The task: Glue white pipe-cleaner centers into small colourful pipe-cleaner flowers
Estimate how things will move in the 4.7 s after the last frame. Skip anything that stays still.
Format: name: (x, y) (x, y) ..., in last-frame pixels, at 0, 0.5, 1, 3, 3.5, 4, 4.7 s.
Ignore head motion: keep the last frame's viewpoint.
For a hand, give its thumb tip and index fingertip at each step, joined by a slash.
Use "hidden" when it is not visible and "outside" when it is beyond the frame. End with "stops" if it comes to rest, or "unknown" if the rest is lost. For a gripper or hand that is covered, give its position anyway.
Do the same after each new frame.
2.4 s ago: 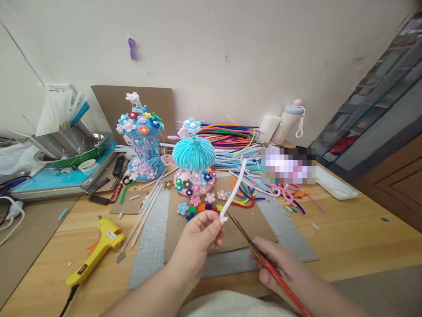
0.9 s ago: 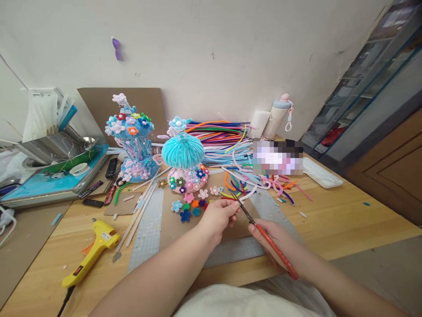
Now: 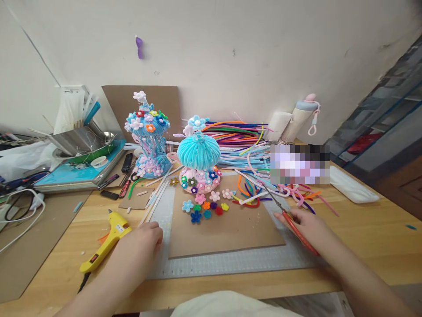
red-handled scissors: (289, 219) (287, 219) (284, 219) (287, 217) (275, 195) (266, 195) (266, 195)
small white pipe-cleaner center: hidden hidden hidden hidden hidden (172, 253) (196, 231)
left hand: (155, 244)/(157, 255) (156, 251)/(158, 255) (157, 254)/(160, 257) (159, 257)/(158, 251) (159, 258)/(160, 254) (169, 251)/(169, 258) (177, 221)/(180, 206)

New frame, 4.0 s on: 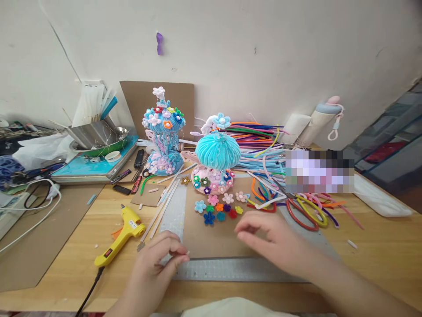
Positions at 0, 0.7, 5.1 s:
small white pipe-cleaner center: (188, 254) (215, 233) (223, 230)
left hand: (185, 251)/(185, 258) (193, 221)/(197, 205) unknown
right hand: (240, 232)/(238, 235) (215, 229)/(212, 236) (229, 232)/(230, 235)

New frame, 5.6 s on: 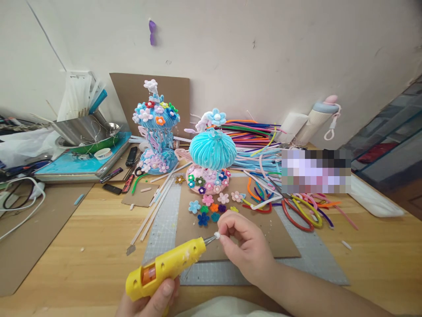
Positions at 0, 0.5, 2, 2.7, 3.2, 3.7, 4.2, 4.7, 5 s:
small white pipe-cleaner center: (217, 235) (225, 210) (223, 219) (222, 223) (223, 222) (222, 222) (218, 217) hidden hidden
light blue pipe-cleaner flower: (194, 207) (194, 207) (217, 215) (222, 219) (223, 220) (222, 220) (219, 216) (217, 219) (216, 220)
right hand: (222, 237)/(223, 240) (225, 211)/(226, 215) (223, 218)/(225, 222) (226, 228)/(229, 230) (225, 228)/(229, 230) (223, 226)/(228, 230) (226, 215)/(226, 222) (220, 220)/(223, 232) (221, 221)/(224, 232)

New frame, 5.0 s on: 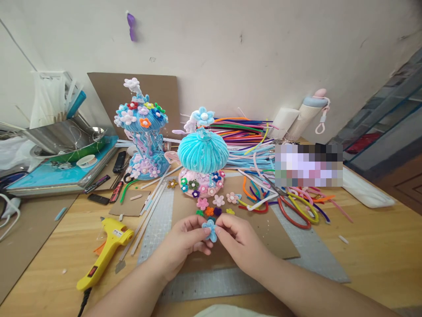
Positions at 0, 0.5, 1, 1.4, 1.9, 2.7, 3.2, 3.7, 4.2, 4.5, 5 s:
light blue pipe-cleaner flower: (210, 230) (210, 232) (208, 223) (212, 222) (211, 223) (211, 225) (213, 228) (206, 212) (208, 226) (211, 224) (212, 225)
left hand: (215, 230)/(210, 230) (215, 233)/(209, 231) (216, 227)/(207, 218) (209, 228)/(211, 227) (205, 226)/(210, 225) (204, 226)/(208, 227) (206, 229)/(211, 230) (202, 216)/(200, 213) (209, 222)/(204, 223) (210, 222)/(205, 223) (199, 212)/(193, 208)
right hand: (216, 228)/(220, 240) (217, 228)/(221, 241) (215, 226)/(215, 233) (212, 223)/(215, 232) (212, 223)/(210, 235) (211, 224)/(208, 233) (211, 223)/(213, 240) (214, 219)/(210, 223) (208, 226)/(205, 220) (212, 219)/(210, 222) (214, 218)/(212, 222)

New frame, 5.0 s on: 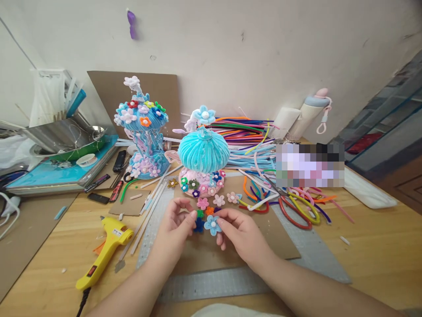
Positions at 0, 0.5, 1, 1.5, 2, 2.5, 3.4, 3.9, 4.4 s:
white pipe cleaner: (262, 202) (262, 202) (262, 202) (262, 202) (262, 202) (261, 203) (250, 203) hidden hidden
small white pipe-cleaner center: (213, 225) hidden hidden hidden (182, 209) stops
light blue pipe-cleaner flower: (212, 225) (212, 227) (213, 228) (202, 215) (182, 210) stops
left hand: (199, 212)/(193, 209) (213, 223)/(206, 230) (214, 223)/(207, 230) (199, 211)/(196, 217) (136, 221)/(130, 224) (138, 250)/(131, 239) (235, 220)/(235, 226) (248, 233)/(257, 213) (229, 244)/(241, 239)
right hand: (214, 218)/(212, 222) (209, 226)/(210, 230) (207, 227)/(212, 233) (213, 218)/(211, 217) (236, 200)/(233, 199) (263, 195)/(262, 191) (258, 202)/(254, 207) (276, 169)/(267, 165) (256, 175)/(259, 178)

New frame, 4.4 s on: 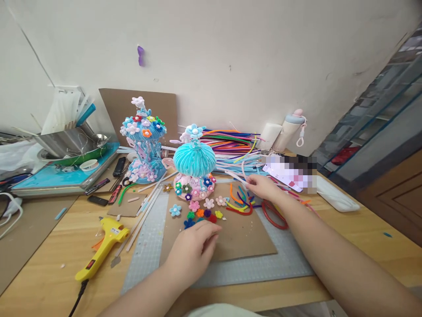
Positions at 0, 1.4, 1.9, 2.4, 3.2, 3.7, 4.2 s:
long pale pink pipe cleaner: (245, 181) (327, 143) (246, 190) (252, 215) (221, 267) (229, 286) (258, 291)
left hand: (213, 237)/(224, 234) (216, 237)/(222, 231) (223, 234)/(227, 249) (203, 227)/(202, 239) (207, 267)/(207, 280) (205, 266)/(210, 259) (202, 248)/(207, 249)
right hand: (243, 181)/(245, 184) (312, 144)/(311, 142) (244, 189)/(245, 188) (260, 208)/(256, 211) (209, 269)/(219, 282) (210, 252)/(214, 269) (207, 244)/(211, 251)

